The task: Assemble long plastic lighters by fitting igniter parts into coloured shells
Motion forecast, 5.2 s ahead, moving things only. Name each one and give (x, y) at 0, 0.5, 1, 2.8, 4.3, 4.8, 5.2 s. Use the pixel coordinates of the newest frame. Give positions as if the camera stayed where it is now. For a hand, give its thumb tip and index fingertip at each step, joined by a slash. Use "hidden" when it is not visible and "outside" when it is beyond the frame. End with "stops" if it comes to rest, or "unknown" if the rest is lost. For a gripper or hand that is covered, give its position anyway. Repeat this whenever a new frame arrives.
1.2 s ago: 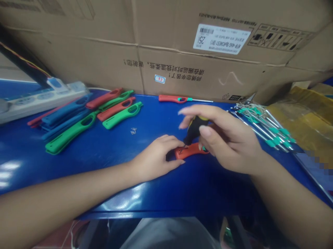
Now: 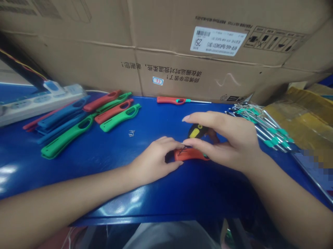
red long lighter: (193, 154) (191, 152) (192, 146) (178, 104) stops
black and yellow screwdriver: (196, 133) (200, 135) (233, 101) (231, 115) (237, 118) stops
green lighter shell half: (121, 118) (121, 118) (121, 118) hidden (124, 114) (176, 146) (179, 141)
left hand: (181, 161)/(187, 151) (183, 160)/(185, 153) (170, 155)/(177, 148) (168, 105)/(167, 98) (122, 122)/(123, 113) (172, 152)/(175, 145) (169, 149)/(173, 135)
right hand: (185, 140)/(182, 124) (186, 142)/(180, 125) (219, 112)/(221, 93) (222, 120)/(224, 114) (200, 136)/(193, 132) (188, 152)/(182, 148) (192, 151)/(193, 152)

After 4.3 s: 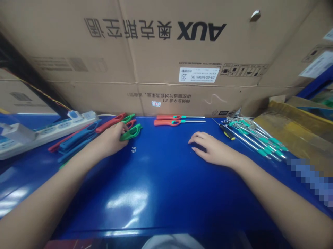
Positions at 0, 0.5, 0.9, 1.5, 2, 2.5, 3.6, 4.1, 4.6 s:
green lighter shell half: (128, 134) (168, 159) (171, 155) (179, 172) (177, 171) (175, 165) (178, 164) (175, 164) (173, 164)
green lighter shell half: hidden (169, 163) (172, 159) (174, 154) (173, 154) (174, 153) (175, 149) (173, 151) (171, 150)
metal igniter tube with wires and teal fittings: hidden hidden hidden hidden hidden hidden hidden (253, 130) (211, 135)
left hand: (126, 140)/(128, 132) (168, 165)/(171, 158) (166, 162)/(169, 149) (166, 160)/(169, 143) (167, 165)/(172, 152) (163, 159)/(169, 158) (166, 170)/(171, 162) (161, 169)/(167, 162) unknown
right hand: (194, 149)/(188, 146) (183, 165)/(178, 161) (187, 164)/(188, 164) (189, 161)/(195, 167) (188, 163)/(187, 158) (187, 161)/(187, 160) (234, 132)/(234, 130) (242, 128)/(245, 128) (205, 136)/(207, 141)

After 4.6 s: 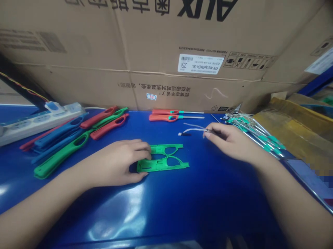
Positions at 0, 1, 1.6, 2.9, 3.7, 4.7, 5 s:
metal igniter tube with wires and teal fittings: (212, 133) (191, 155) (191, 159) (190, 159) (191, 159) (189, 161) (189, 162)
right hand: (206, 134)/(207, 139) (189, 160)/(188, 160) (189, 160)/(191, 162) (187, 163)/(188, 163) (188, 161)/(189, 162) (187, 163)/(183, 166) (187, 164)/(185, 163)

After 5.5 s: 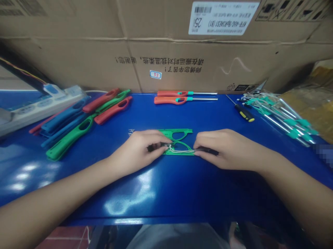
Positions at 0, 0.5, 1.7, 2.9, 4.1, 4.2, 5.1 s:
green lighter shell half: (172, 151) (172, 152) (176, 154) (176, 155) (173, 160) (173, 160) (177, 153)
left hand: (167, 148)/(174, 144) (165, 149)/(173, 144) (173, 157)/(178, 150) (178, 159)/(179, 152) (180, 153)/(177, 159) (180, 151)/(177, 160) (182, 160)/(178, 169)
right hand: (198, 153)/(199, 154) (196, 154)/(197, 156) (187, 152)/(187, 150) (185, 156)/(191, 157) (184, 157)/(184, 159) (184, 157)/(183, 160) (181, 165)/(185, 170)

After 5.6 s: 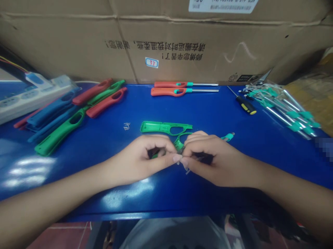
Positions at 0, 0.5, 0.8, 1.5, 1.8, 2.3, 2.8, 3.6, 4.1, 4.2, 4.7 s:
left hand: (182, 157)/(175, 165) (178, 145)/(171, 166) (180, 156)/(174, 167) (175, 155)/(172, 160) (175, 153)/(169, 160) (175, 155)/(169, 161) (177, 150)/(170, 161) (179, 158)/(169, 168) (177, 157)/(177, 159) (177, 156)/(180, 157) (177, 159)/(179, 161)
right hand: (181, 161)/(189, 169) (179, 161)/(182, 166) (179, 161)/(185, 169) (180, 163)/(186, 169) (180, 159)/(183, 166) (181, 159)/(184, 166) (181, 155)/(183, 160) (183, 159)/(192, 167) (184, 153)/(192, 161) (184, 153)/(192, 161) (190, 155)/(192, 165)

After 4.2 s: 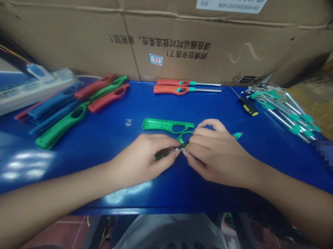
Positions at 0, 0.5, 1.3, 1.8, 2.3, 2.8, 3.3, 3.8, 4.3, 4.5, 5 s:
left hand: (179, 154)/(182, 154) (179, 156)/(181, 159) (177, 152)/(179, 151) (177, 148)/(180, 147) (175, 155)/(183, 140) (175, 155)/(182, 143) (175, 156)/(182, 146) (175, 156)/(183, 148) (175, 155)/(183, 147) (175, 156)/(184, 147) (178, 147)/(178, 151)
right hand: (186, 151)/(193, 159) (192, 153)/(193, 163) (184, 155)/(184, 160) (186, 146)/(183, 144) (187, 142)/(184, 143) (189, 143)/(186, 146) (191, 143)/(187, 149) (193, 144)/(187, 149) (193, 143)/(188, 149) (192, 144)/(188, 149) (190, 144)/(188, 145)

